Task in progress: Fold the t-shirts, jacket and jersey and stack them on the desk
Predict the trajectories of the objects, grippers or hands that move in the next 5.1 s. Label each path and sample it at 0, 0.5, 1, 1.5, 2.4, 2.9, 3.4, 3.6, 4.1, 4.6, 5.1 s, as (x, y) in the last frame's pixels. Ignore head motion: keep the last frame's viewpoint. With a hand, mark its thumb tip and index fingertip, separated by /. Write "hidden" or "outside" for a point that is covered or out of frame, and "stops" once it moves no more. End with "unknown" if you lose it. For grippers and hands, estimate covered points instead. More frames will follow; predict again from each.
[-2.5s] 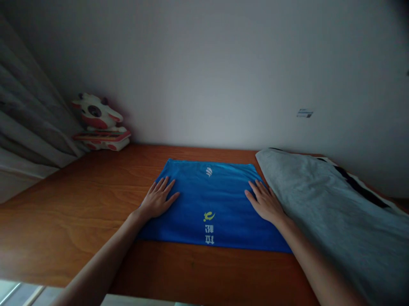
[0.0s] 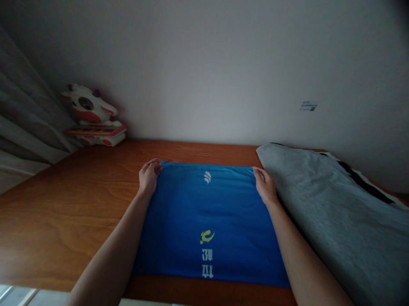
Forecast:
blue sports jersey: (208, 217) (208, 216) (208, 217) (208, 217) (208, 218) (207, 218) (207, 219) (207, 219) (203, 221) (215, 229) (361, 212)
left hand: (155, 162)/(158, 160) (169, 168)/(170, 164) (171, 169)/(173, 167) (172, 169)/(173, 167) (172, 169)/(173, 167) (177, 172)/(172, 169) (176, 172)/(170, 169) (177, 173)/(172, 171) (177, 171)/(174, 171) unknown
right hand: (255, 169)/(251, 168) (250, 172)/(246, 171) (249, 173)/(245, 172) (248, 174)/(245, 173) (247, 175)/(243, 174) (237, 178)/(242, 174) (240, 177)/(244, 174) (239, 178)/(242, 177) (242, 178)/(242, 179) (256, 195)/(256, 192) outside

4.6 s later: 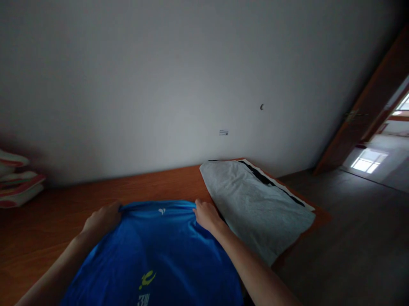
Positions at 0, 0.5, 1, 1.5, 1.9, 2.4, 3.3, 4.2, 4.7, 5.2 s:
blue sports jersey: (157, 255) (232, 199) (251, 204) (246, 198) (246, 198) (246, 198) (246, 198) (246, 198) (255, 204) (210, 192)
right hand: (195, 209)/(196, 206) (256, 186)/(256, 187) (260, 196)/(266, 194) (191, 199)/(190, 193) (178, 204)/(181, 193) (178, 209)/(184, 198) (178, 209)/(184, 198) (188, 192)/(191, 185) (222, 191)/(230, 187) (184, 196)/(183, 190)

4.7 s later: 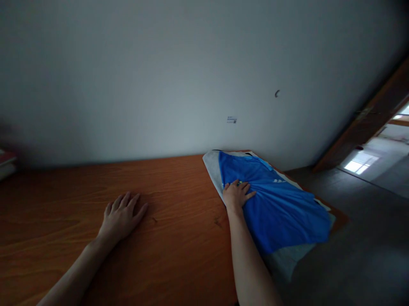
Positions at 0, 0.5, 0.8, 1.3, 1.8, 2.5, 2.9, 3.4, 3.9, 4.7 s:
blue sports jersey: (272, 202) (225, 186) (151, 199) (161, 242) (151, 253) (149, 255) (138, 257) (131, 226) (102, 221) (1, 235)
left hand: (144, 206)/(137, 195) (143, 204)/(136, 195) (141, 201)/(136, 192) (138, 202)/(141, 205) (151, 201)/(158, 211) (161, 210)/(159, 211) (144, 199)/(147, 206) (100, 190)/(105, 196) (52, 200)/(37, 195) (16, 190)/(21, 187)
right hand: (230, 185)/(238, 181) (188, 188)/(187, 181) (180, 193)/(179, 188) (181, 193)/(187, 189) (158, 214)/(159, 215) (159, 217)/(158, 218) (165, 204)/(165, 204) (184, 187)/(180, 192) (196, 184)/(199, 184) (171, 206)/(174, 198)

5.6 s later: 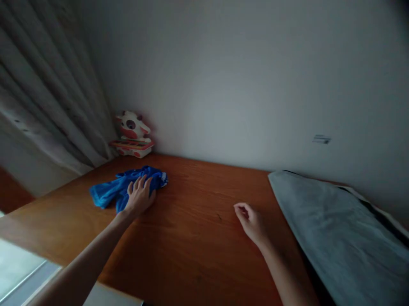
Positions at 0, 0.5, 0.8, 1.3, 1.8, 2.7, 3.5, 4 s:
blue sports jersey: (125, 189) (163, 183) stops
gray t-shirt: (342, 234) (396, 279) (375, 271) (378, 268) (250, 211) (230, 226) (228, 215) (226, 220)
left hand: (156, 189)/(154, 178) (216, 202)/(217, 202) (214, 197)/(211, 197) (214, 196)/(212, 195) unknown
right hand: (236, 207)/(235, 208) (314, 210)/(322, 208) (351, 222)/(367, 228) (371, 221)/(363, 222) (224, 187)/(223, 190) (241, 198)/(241, 199) (286, 198)/(282, 200) (241, 209)/(250, 202)

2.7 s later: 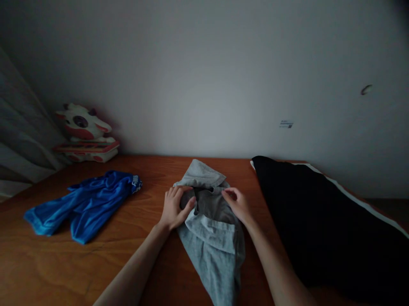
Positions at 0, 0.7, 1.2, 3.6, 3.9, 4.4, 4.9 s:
gray t-shirt: (211, 225) (207, 214) (206, 219) hidden (98, 198) (91, 199) (91, 199)
left hand: (192, 198)/(191, 191) (145, 181)/(150, 186) (180, 191)/(178, 182) unknown
right hand: (221, 191)/(222, 192) (262, 184)/(258, 185) (223, 202)/(230, 193) (219, 194)/(214, 197) (217, 195)/(213, 197) (228, 185)/(223, 190) (291, 197)/(276, 188)

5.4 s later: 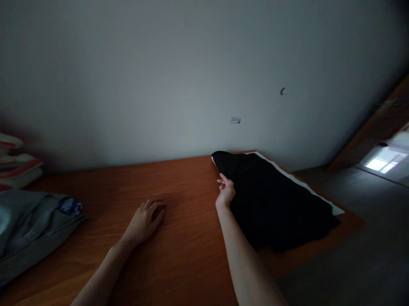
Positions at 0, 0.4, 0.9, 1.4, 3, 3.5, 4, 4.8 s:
black t-shirt with pink print: (268, 200) (204, 203) (194, 203) (189, 207) (122, 247) outside outside outside
left hand: (163, 210)/(165, 207) (150, 197)/(154, 198) (160, 210)/(163, 214) (158, 208)/(160, 207) (151, 207)/(152, 209) outside outside (150, 204)/(152, 200)
right hand: (229, 179)/(220, 174) (147, 232)/(155, 256) (226, 170)/(217, 175) (204, 186)/(207, 186) (208, 177)/(205, 180) (213, 182)/(214, 182) (209, 183)/(211, 184) (244, 178)/(228, 179)

